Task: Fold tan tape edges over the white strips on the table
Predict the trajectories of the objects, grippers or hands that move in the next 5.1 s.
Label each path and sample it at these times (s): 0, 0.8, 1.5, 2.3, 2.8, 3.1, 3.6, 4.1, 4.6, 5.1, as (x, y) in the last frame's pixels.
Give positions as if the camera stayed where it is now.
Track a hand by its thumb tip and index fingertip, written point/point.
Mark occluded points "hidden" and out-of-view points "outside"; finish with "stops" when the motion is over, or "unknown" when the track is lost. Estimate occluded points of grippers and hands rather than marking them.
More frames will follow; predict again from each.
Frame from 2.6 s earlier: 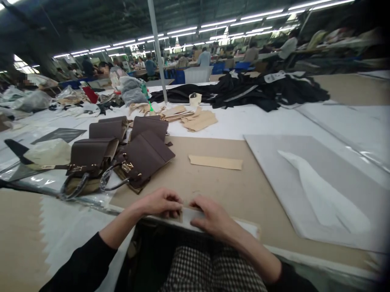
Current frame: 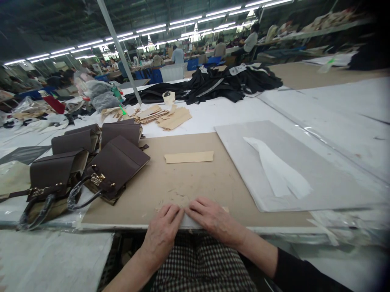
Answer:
white strip backed with tan tape: (190, 219) (201, 220) (198, 221) (202, 224) (203, 225) (201, 223) (201, 222) (198, 221) (201, 225) (208, 233)
left hand: (175, 221)/(185, 210) (187, 220)/(198, 211) (199, 219)/(204, 215) (227, 216)/(231, 214) (228, 225)/(232, 216) (219, 218)/(222, 210) (198, 224)/(202, 219) (204, 231)/(210, 218) (215, 230)/(217, 226) (221, 233)/(223, 236)
right hand: (191, 219)/(185, 213) (221, 220)/(214, 214) (223, 216)/(217, 209) (244, 229)/(235, 219) (243, 230)/(232, 209) (241, 230)/(228, 211) (235, 231)/(224, 214) (241, 237)/(228, 216) (247, 219)/(239, 215) (264, 237)/(252, 227)

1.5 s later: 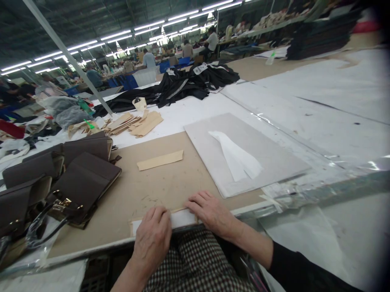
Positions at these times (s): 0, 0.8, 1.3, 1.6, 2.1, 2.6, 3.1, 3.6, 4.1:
white strip backed with tan tape: (168, 222) (170, 225) (170, 226) (169, 224) (170, 223) (167, 223) (166, 226) (172, 232) (185, 274)
left hand: (168, 220)/(174, 215) (193, 211)/(198, 208) (195, 219)/(198, 209) (186, 214)/(189, 206) (168, 226)/(172, 220) (176, 231)/(179, 216) (182, 227)/(184, 223) (185, 229)/(188, 231) (188, 270)/(189, 245)
right hand: (191, 212)/(185, 206) (207, 219)/(200, 212) (207, 220)/(194, 203) (205, 221)/(192, 206) (201, 223)/(191, 209) (205, 227)/(192, 211) (202, 211)/(198, 208) (216, 223)/(210, 216) (190, 250)/(187, 254)

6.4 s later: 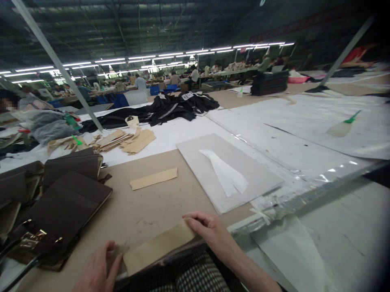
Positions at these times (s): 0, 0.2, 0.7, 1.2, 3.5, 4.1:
white strip backed with tan tape: (159, 247) (162, 254) (176, 272) (179, 277) hidden hidden
left hand: (125, 253)/(117, 247) (147, 255)/(147, 235) (183, 255)/(185, 256) (189, 263)/(192, 258) unknown
right hand: (187, 218)/(183, 221) (184, 240)/(176, 233) (199, 249)/(195, 249) (199, 250)/(197, 259) unknown

